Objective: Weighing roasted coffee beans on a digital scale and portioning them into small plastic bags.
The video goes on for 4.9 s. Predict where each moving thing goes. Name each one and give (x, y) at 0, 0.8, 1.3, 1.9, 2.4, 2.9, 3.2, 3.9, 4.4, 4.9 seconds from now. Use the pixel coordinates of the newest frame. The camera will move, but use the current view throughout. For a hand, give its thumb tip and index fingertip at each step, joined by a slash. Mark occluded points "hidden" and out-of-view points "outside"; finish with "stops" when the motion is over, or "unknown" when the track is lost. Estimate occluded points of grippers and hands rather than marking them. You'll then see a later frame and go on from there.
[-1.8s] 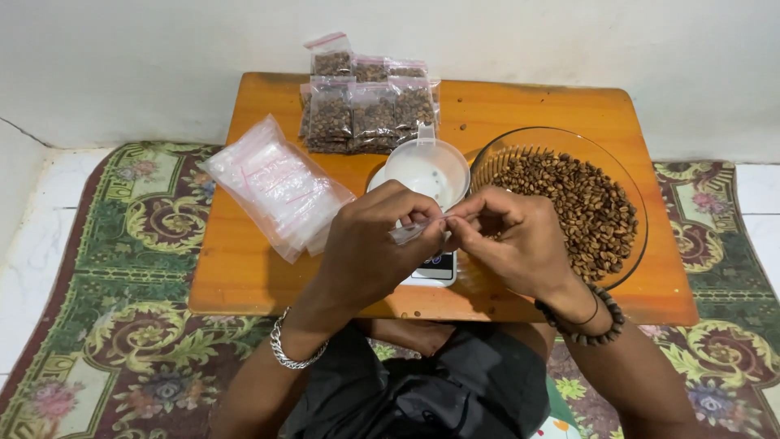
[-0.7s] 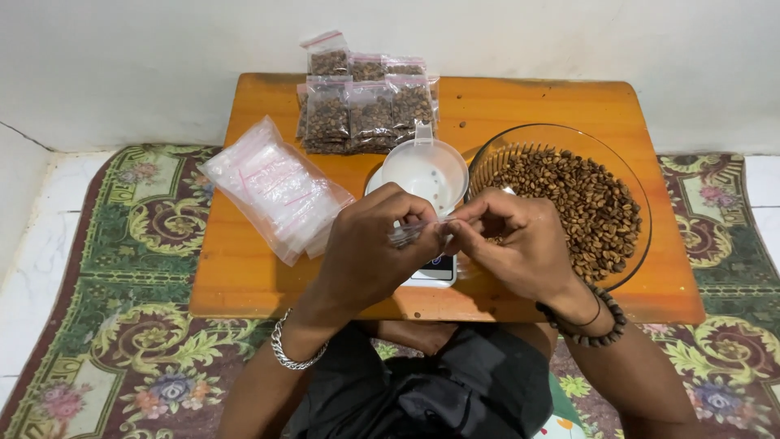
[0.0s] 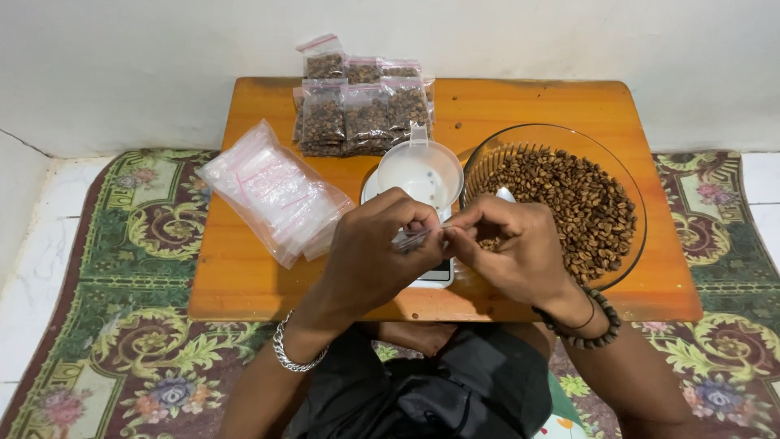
small zip bag of coffee beans: (418, 237) (457, 242) (456, 240) (449, 243) (456, 234) (452, 235) (449, 238) (446, 216) (344, 88) (370, 40)
metal spoon: (505, 196) (505, 196) (505, 196) (505, 196) (505, 196) (505, 196) (505, 196) (513, 214) (516, 222) (514, 209)
left hand: (440, 232)/(435, 235) (406, 239)/(409, 230) (409, 236)/(408, 230) (448, 243)/(438, 233) (437, 219)/(441, 219) (461, 231)/(460, 209) (467, 232)/(458, 232) (442, 248)/(442, 204) (355, 110)/(343, 102) (366, 38)/(364, 49)
right hand: (446, 234)/(445, 233) (500, 223)/(497, 217) (499, 222)/(497, 216) (484, 237)/(486, 231) (494, 222)/(492, 215) (486, 226)/(486, 220) (486, 227)/(487, 227) (513, 189)/(509, 188) (521, 216)/(535, 207) (518, 224)/(535, 226)

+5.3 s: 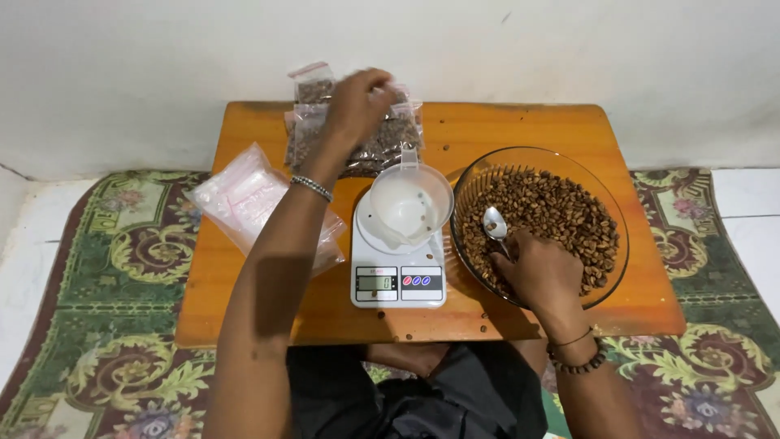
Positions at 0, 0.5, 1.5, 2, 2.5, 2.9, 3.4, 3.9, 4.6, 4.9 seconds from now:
small zip bag of coffee beans: (392, 98) (365, 111) stops
clear plastic measuring cup: (409, 202) (410, 211) (403, 207) (400, 208) (399, 208) (401, 214) stops
metal spoon: (501, 235) (517, 230) (516, 251) (506, 228) (513, 213) (501, 246) (497, 224) (525, 240) (514, 246) (488, 235)
left hand: (396, 93)/(393, 82) (407, 173)/(417, 156) (370, 197)/(369, 194) (337, 186)/(352, 203) (348, 209)/(350, 228) (351, 214)/(348, 234) (353, 216)/(350, 238) stops
right hand: (497, 256)/(519, 253) (525, 246)/(531, 237) (529, 260)/(529, 251) (529, 248)/(534, 235) (523, 232)/(526, 223) (517, 255)/(518, 251) (518, 248)/(523, 242) (535, 257)/(545, 253) (536, 257)/(539, 256) (511, 256)/(509, 247)

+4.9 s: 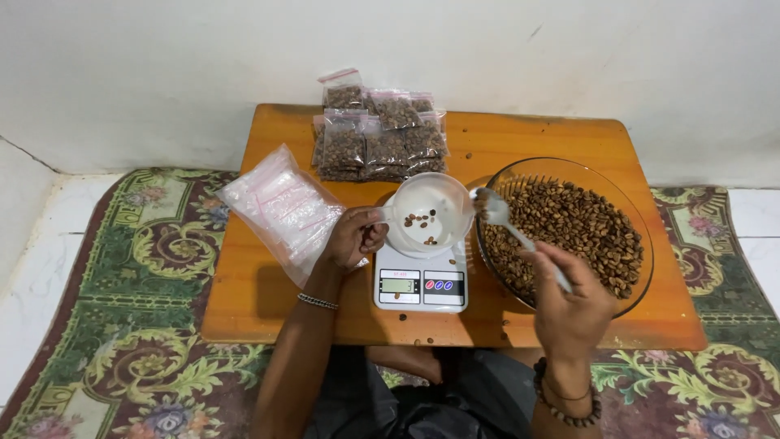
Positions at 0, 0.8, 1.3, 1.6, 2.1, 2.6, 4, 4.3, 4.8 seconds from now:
metal spoon: (516, 233) (530, 253) (523, 234) (506, 226) (567, 245) (550, 247) (534, 241) (503, 225) (536, 248)
right hand: (539, 254)/(537, 246) (542, 259)/(545, 257) (544, 253)/(545, 245) (525, 253)/(527, 242) (575, 261)/(575, 257) (579, 257)/(571, 248) (561, 258)/(560, 247) (531, 263)/(533, 236) (544, 267)/(544, 256)

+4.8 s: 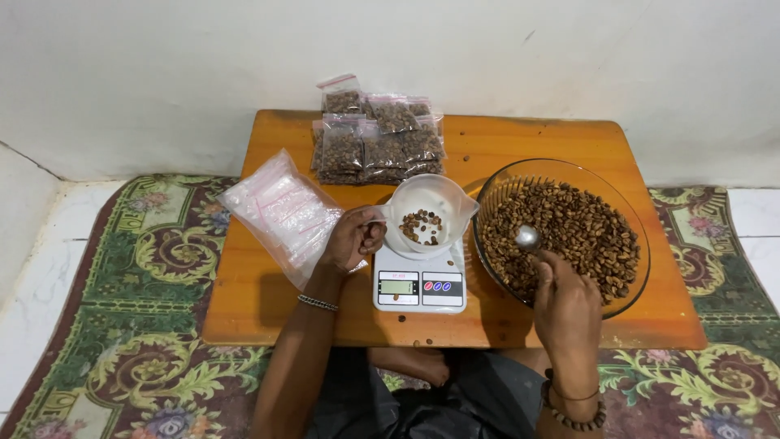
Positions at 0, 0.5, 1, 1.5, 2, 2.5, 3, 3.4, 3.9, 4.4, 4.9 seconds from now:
metal spoon: (535, 249) (530, 242) (493, 223) (522, 245) (536, 235) (508, 219) (516, 245) (526, 228) (533, 223) (524, 243) (504, 218)
right hand: (544, 267)/(543, 257) (557, 263)/(555, 247) (518, 263)/(519, 235) (534, 267)/(535, 253) (561, 255)/(560, 242) (531, 258)/(535, 231) (535, 260)/(534, 249) (554, 258)/(552, 240) (548, 255)/(551, 235) (550, 258)/(544, 249) (531, 257)/(526, 235)

